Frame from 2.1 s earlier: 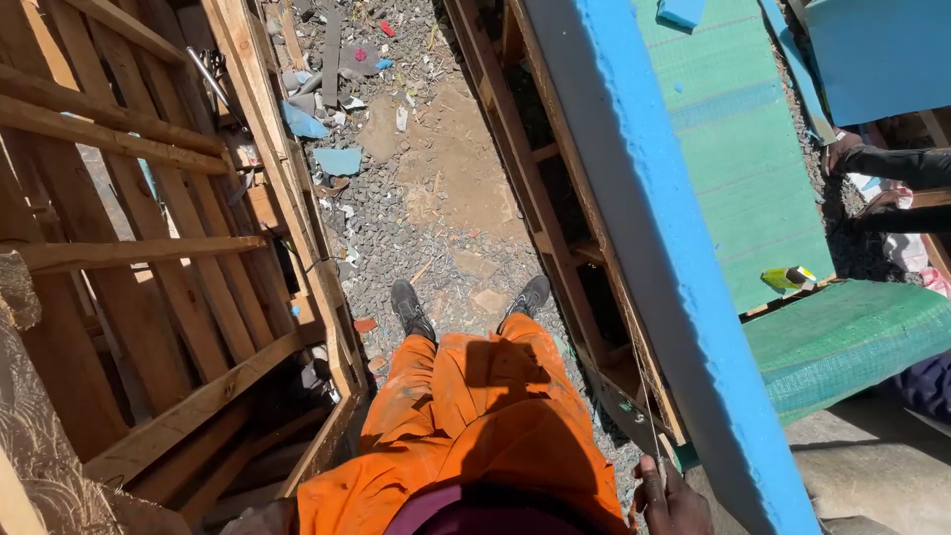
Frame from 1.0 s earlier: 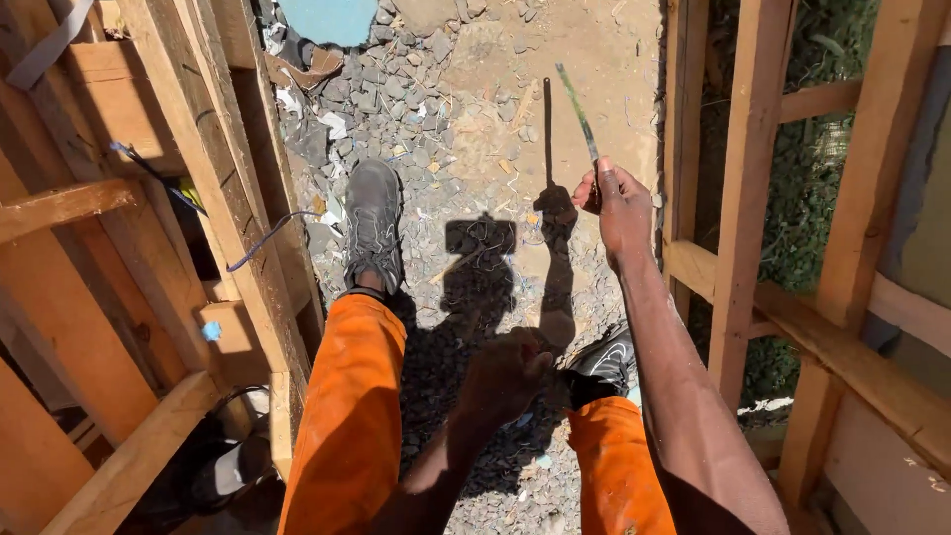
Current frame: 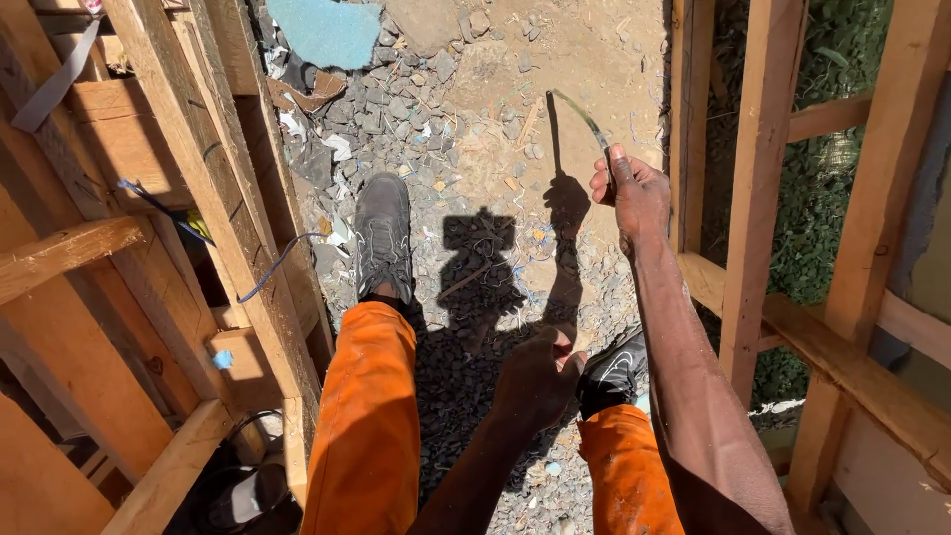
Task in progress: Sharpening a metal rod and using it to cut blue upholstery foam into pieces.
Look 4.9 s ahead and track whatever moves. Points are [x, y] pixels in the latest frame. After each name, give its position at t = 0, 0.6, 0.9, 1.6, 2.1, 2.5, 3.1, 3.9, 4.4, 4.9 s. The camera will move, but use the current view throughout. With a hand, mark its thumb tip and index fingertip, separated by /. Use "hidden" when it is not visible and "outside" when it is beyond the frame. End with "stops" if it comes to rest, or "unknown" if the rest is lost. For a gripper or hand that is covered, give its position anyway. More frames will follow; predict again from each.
thin metal blade: [585, 119] [570, 100] [574, 176] [550, 97] [569, 111] [566, 132] [577, 158] [594, 196] [567, 138] [570, 135]
left hand: [580, 356]/[568, 353] [576, 365]/[568, 369] [581, 358]/[570, 360] [588, 352]/[578, 354] [593, 348]/[582, 349] [595, 345]/[581, 348] [596, 330]/[585, 332] [601, 321]/[591, 326] [604, 325]/[591, 329] [615, 312]/[603, 319]
right hand: [609, 149]/[591, 166] [587, 156]/[574, 168] [591, 207]/[582, 224] [570, 128]/[559, 144] [564, 180]/[565, 188] [584, 167]/[579, 173] [588, 173]/[586, 185] [613, 213]/[614, 231] [593, 178]/[596, 204] [596, 185]/[593, 203]

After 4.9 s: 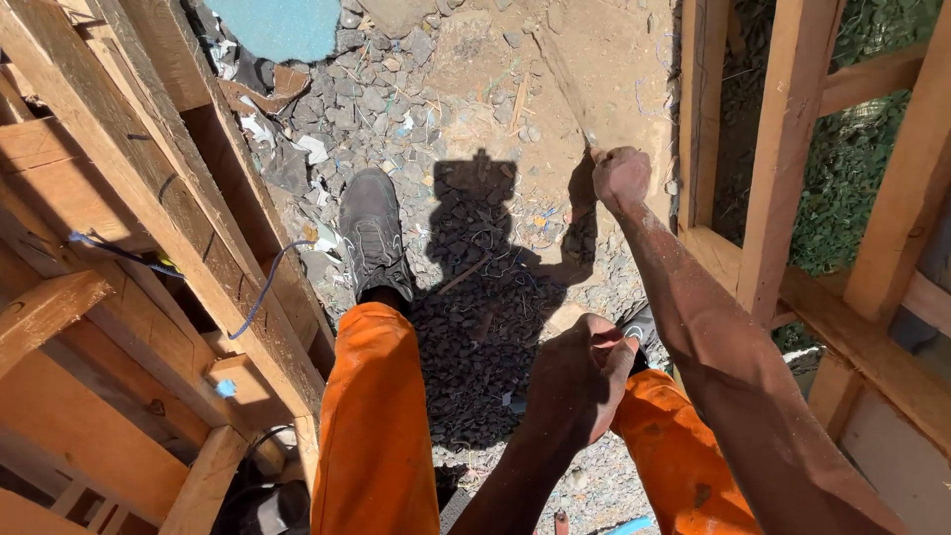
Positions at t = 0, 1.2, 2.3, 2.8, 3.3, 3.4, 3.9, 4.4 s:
thin metal blade: [569, 101] [566, 92] [603, 157] [586, 135] [553, 70] [534, 25] [599, 158] [614, 146]
left hand: [632, 345]/[617, 345] [632, 347]/[621, 347] [649, 334]/[632, 330] [635, 339]/[619, 337] [620, 337]/[605, 332] [619, 340]/[604, 338] [612, 347]/[601, 347] [617, 349]/[604, 345]
right hand: [599, 156]/[597, 177] [605, 138]/[603, 165] [630, 188]/[630, 200] [600, 160]/[610, 185] [583, 112]/[591, 140] [567, 77]/[583, 112] [624, 211]/[616, 240] [646, 211]/[648, 204]

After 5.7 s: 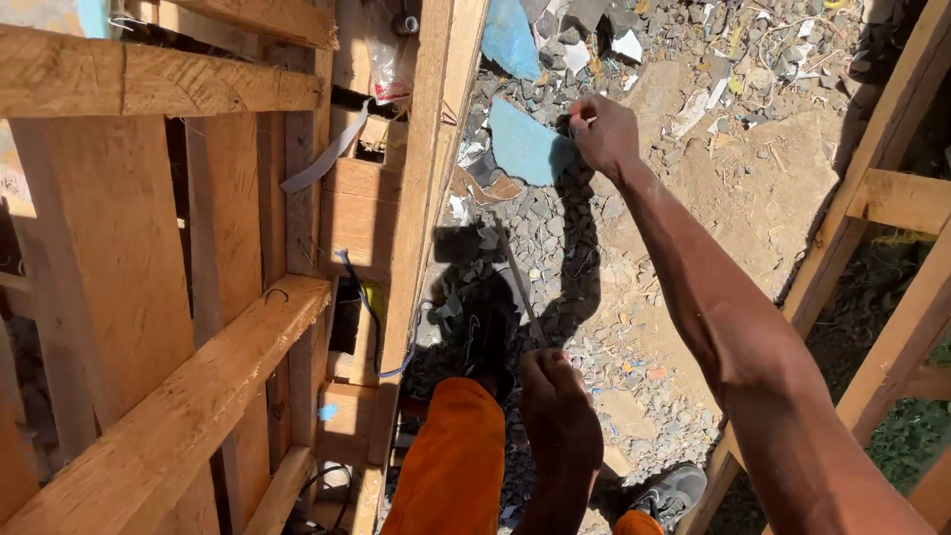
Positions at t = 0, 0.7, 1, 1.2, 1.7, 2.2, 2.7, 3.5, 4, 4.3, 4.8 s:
thin metal blade: [520, 288] [543, 235] [646, 368] outside hidden hidden hidden hidden hidden hidden hidden
grey fabric scrap: hidden [681, 162] [846, 531] outside hidden hidden hidden hidden hidden hidden hidden
left hand: [553, 362]/[567, 364] [552, 335]/[574, 327] [637, 463]/[650, 456] outside unknown
right hand: [572, 113]/[563, 116] [690, 201]/[679, 233] outside outside unknown

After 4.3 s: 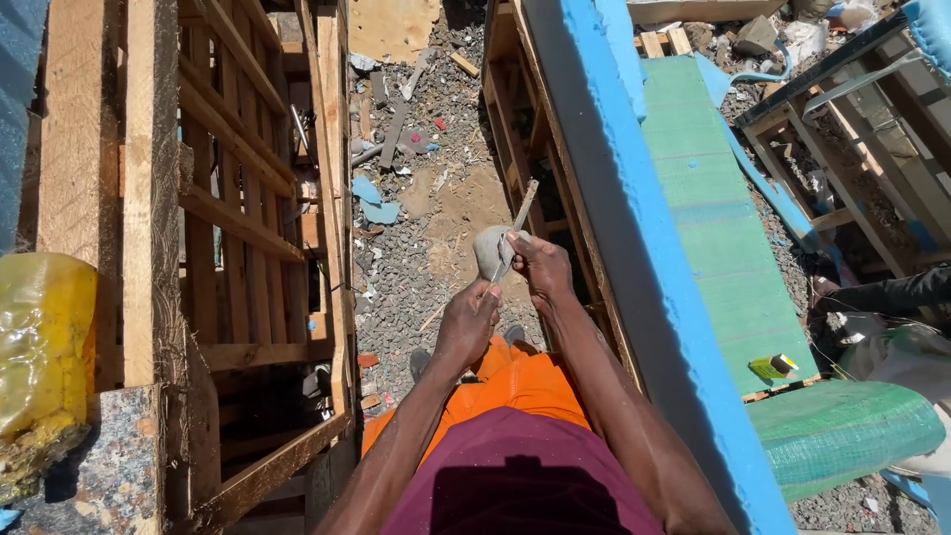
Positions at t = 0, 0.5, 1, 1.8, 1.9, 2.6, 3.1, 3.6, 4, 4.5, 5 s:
thin metal blade: [514, 232] [523, 238] [495, 249] [485, 245] [491, 256] [447, 265] [475, 228] [511, 212] [508, 208] [521, 230] [522, 239]
grey fabric scrap: [493, 250] [497, 216] [481, 252] [452, 244] [457, 234] [560, 199] [503, 249] [497, 229] [455, 255] [501, 227] [490, 206]
left hand: [491, 286]/[499, 297] [504, 292]/[509, 309] [481, 299]/[491, 316] [475, 302]/[484, 320] [482, 304]/[491, 322] [440, 340]/[456, 357] [469, 306]/[486, 324] [502, 292]/[515, 309] [498, 289]/[511, 305] [504, 300]/[512, 319] [501, 301]/[511, 323]
right hand: [506, 235]/[508, 242] [526, 208]/[528, 218] [490, 235]/[493, 240] [480, 235]/[484, 243] [488, 215]/[491, 223] [576, 181]/[579, 187] [554, 211]/[554, 208] [541, 239]/[527, 224] [509, 256]/[510, 245] [521, 201]/[517, 210] [519, 187]/[521, 194]

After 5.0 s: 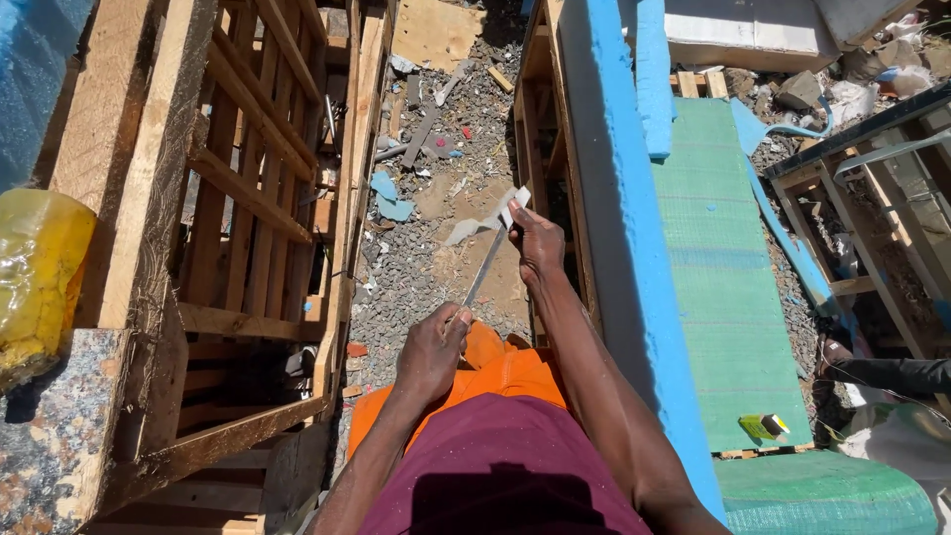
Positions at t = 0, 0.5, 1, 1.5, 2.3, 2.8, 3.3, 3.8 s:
thin metal blade: [492, 253] [482, 256] [442, 198] [497, 263] [465, 237] [585, 224] [610, 237] [618, 162]
grey fabric scrap: [487, 220] [494, 218] [485, 242] [470, 239] [431, 238] stops
left hand: [460, 309]/[468, 333] [449, 312]/[454, 331] [418, 277]/[435, 295] [451, 321]/[456, 346] [416, 306]/[433, 321] [517, 301]/[517, 312] [626, 246]/[620, 250] [610, 115]/[608, 133]
right hand: [506, 203]/[509, 211] [512, 209]/[518, 216] [473, 246]/[465, 255] [523, 214]/[527, 220] [452, 280]/[446, 277] [582, 286]/[568, 289] [627, 281]/[613, 299] [636, 191]/[625, 208]

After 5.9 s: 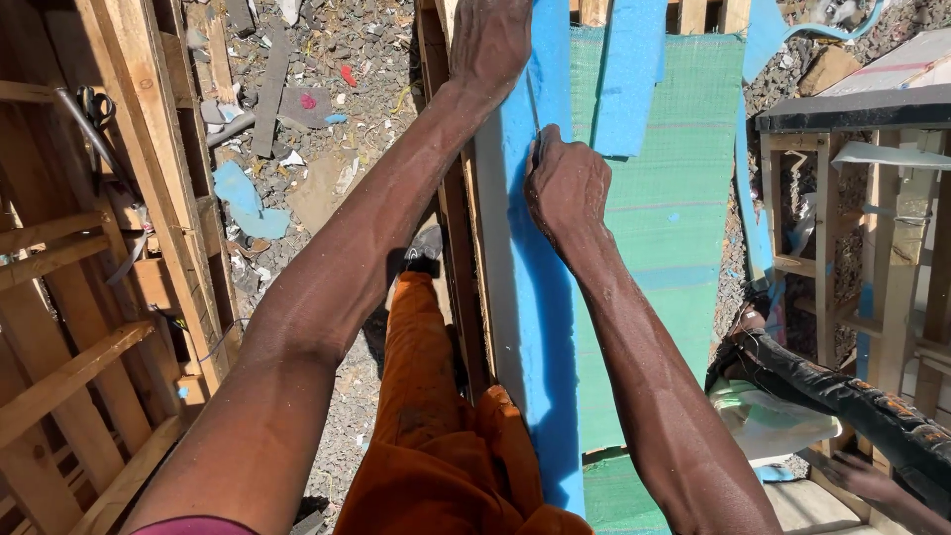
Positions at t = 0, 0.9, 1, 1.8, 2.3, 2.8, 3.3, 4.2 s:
thin metal blade: [533, 107] [537, 193] [537, 183] [536, 244] [546, 304] [542, 323] [541, 338] [544, 349]
right hand: [545, 148]/[549, 159] [555, 249]/[553, 259] [553, 227]/[552, 242] [555, 288]/[553, 302] [561, 348]/[562, 356] [549, 350]/[552, 361] [550, 387]/[552, 367] [558, 393]/[556, 386]

